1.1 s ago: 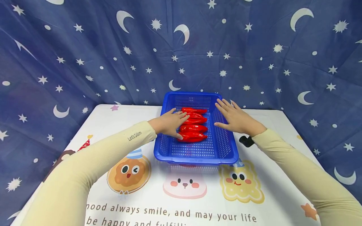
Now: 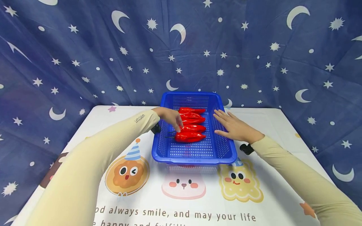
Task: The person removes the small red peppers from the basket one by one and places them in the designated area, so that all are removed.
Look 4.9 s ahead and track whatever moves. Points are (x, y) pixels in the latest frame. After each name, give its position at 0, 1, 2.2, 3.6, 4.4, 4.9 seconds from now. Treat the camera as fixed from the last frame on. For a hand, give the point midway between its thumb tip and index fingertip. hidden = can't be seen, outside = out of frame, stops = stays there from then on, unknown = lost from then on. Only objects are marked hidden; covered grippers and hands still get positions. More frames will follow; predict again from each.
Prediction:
red pepper: (189, 137) (190, 139) (192, 140) (198, 140) (197, 137) (196, 129)
left hand: (181, 130) (186, 136) (183, 141) (188, 138) (188, 134) (186, 126)

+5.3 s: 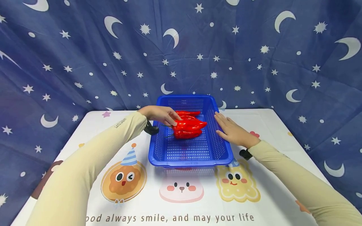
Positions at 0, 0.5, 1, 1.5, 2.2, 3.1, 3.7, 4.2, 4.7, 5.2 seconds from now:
red pepper: (189, 126) (182, 120) (168, 115) (151, 112) (131, 108) (117, 111) (108, 119) (109, 123) stops
left hand: (178, 123) (171, 117) (157, 114) (141, 113) (121, 110) (110, 119) (101, 125) (103, 128) stops

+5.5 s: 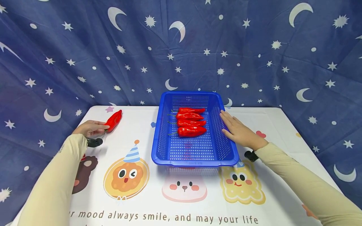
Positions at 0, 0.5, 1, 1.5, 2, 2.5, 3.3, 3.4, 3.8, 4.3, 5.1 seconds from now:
left hand: (105, 125) (107, 126) (107, 125) (105, 121) (102, 114) (101, 108) (121, 97) (126, 97) (139, 98) (151, 97) (174, 103)

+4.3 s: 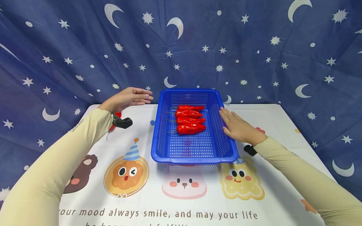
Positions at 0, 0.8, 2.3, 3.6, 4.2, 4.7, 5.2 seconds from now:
left hand: (150, 95) (172, 101) (191, 117) (188, 121) (190, 126) (189, 131) (187, 134)

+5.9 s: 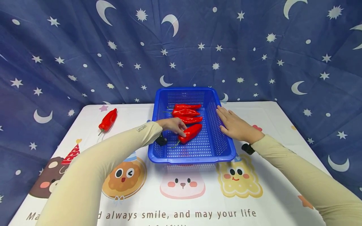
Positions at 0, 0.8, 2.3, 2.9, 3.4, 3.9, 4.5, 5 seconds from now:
red pepper: (190, 133) (191, 138) (191, 139) (193, 141) (193, 140) (194, 137) (192, 130) (189, 120)
left hand: (186, 133) (186, 139) (187, 141) (189, 141) (189, 140) (189, 137) (187, 129) (183, 121)

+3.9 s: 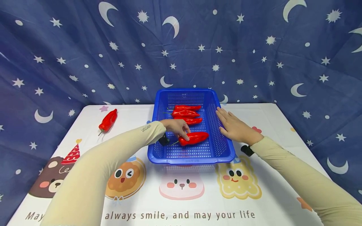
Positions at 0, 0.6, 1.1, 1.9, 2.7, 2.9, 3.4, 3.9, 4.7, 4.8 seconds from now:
red pepper: (193, 138) (192, 130) (189, 121) (181, 112) (164, 103) (159, 102) (142, 99) (126, 98) (119, 105) (119, 106)
left hand: (189, 138) (187, 130) (183, 122) (175, 114) (159, 107) (154, 106) (139, 104) (123, 101) (117, 108) (116, 109)

